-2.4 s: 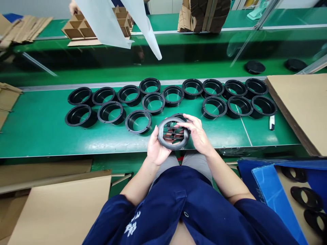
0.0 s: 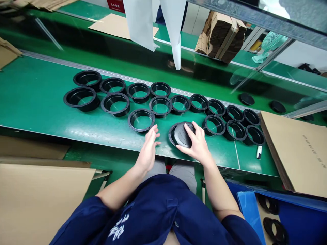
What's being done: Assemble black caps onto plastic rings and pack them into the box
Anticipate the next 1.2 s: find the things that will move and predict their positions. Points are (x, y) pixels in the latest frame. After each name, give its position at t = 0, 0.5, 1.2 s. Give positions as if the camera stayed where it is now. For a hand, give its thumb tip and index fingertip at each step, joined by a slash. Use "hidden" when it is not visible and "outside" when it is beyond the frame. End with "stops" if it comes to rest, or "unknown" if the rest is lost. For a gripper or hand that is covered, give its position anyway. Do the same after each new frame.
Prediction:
round black vent cap: (184, 135) (178, 132) (181, 134)
left hand: (155, 133)/(159, 127) (162, 136)/(169, 135) (177, 126)/(172, 123)
right hand: (176, 147)/(183, 126) (177, 137)/(183, 117) (190, 131)/(193, 122)

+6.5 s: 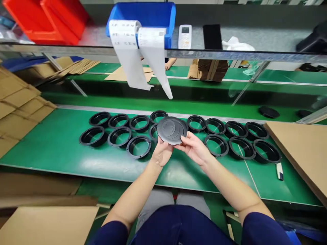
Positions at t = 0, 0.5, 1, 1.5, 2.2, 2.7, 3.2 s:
round black vent cap: (172, 130) (169, 166) (175, 168) (174, 166) (177, 169) (173, 167) (171, 164)
black plastic ring: (139, 147) (139, 147) (139, 147) (139, 147) (139, 147) (164, 164) (172, 166)
left hand: (168, 141)/(168, 131) (154, 158)/(169, 156) (161, 156)/(178, 157) (159, 154)/(176, 156) (133, 155)/(125, 153) (159, 169)/(156, 159) (157, 164)/(163, 160)
right hand: (181, 138)/(183, 137) (181, 168)/(173, 159) (192, 165)/(180, 160) (193, 167)/(180, 157) (172, 181)/(177, 156) (169, 182)/(174, 155) (168, 179)/(172, 153)

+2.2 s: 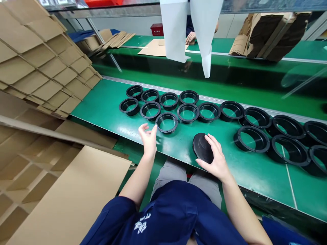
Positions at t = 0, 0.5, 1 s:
round black vent cap: (203, 148) (199, 145) (196, 143)
black plastic ring: (167, 122) (187, 142) (196, 146)
left hand: (161, 126)/(154, 123) (184, 144)/(181, 135) (183, 139)/(187, 138)
right hand: (196, 158)/(204, 136) (193, 158)/(203, 135) (190, 155)/(198, 133)

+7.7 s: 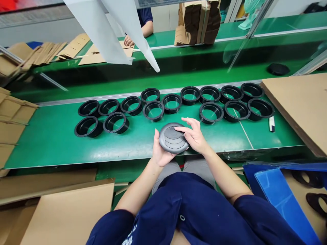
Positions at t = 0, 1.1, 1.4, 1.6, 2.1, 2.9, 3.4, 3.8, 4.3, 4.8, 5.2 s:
round black vent cap: (174, 138) (174, 137) (179, 133) (178, 134) (163, 131) (157, 133) (167, 134) (119, 171) outside outside outside
black plastic ring: (154, 110) (154, 110) (154, 110) (154, 112) (161, 134) (158, 135) (170, 136) (124, 171) outside outside outside
left hand: (158, 128)/(176, 128) (164, 126)/(179, 128) (148, 115)/(145, 115) (148, 114)/(144, 112) (153, 133)/(154, 130) (139, 137)/(145, 137) (152, 138)/(154, 130) (127, 193)/(116, 167) outside outside outside
right hand: (184, 134)/(175, 130) (173, 151)/(172, 127) (176, 143)/(179, 121) (176, 143)/(179, 122) (164, 142)/(162, 118) (150, 137)/(150, 122) unknown

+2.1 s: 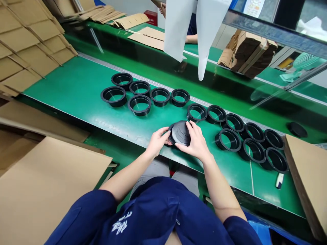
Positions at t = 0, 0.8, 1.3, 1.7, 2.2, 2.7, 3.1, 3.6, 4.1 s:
round black vent cap: (181, 134) (173, 132) (185, 138) (131, 150) outside outside outside hidden hidden
black plastic ring: (176, 135) (174, 135) (186, 142) (134, 153) outside outside outside hidden hidden
left hand: (172, 131)/(171, 128) (158, 128)/(161, 130) (170, 135)/(172, 129) (131, 175)/(135, 146) outside outside outside unknown
right hand: (177, 144)/(186, 122) (167, 133)/(172, 119) unknown

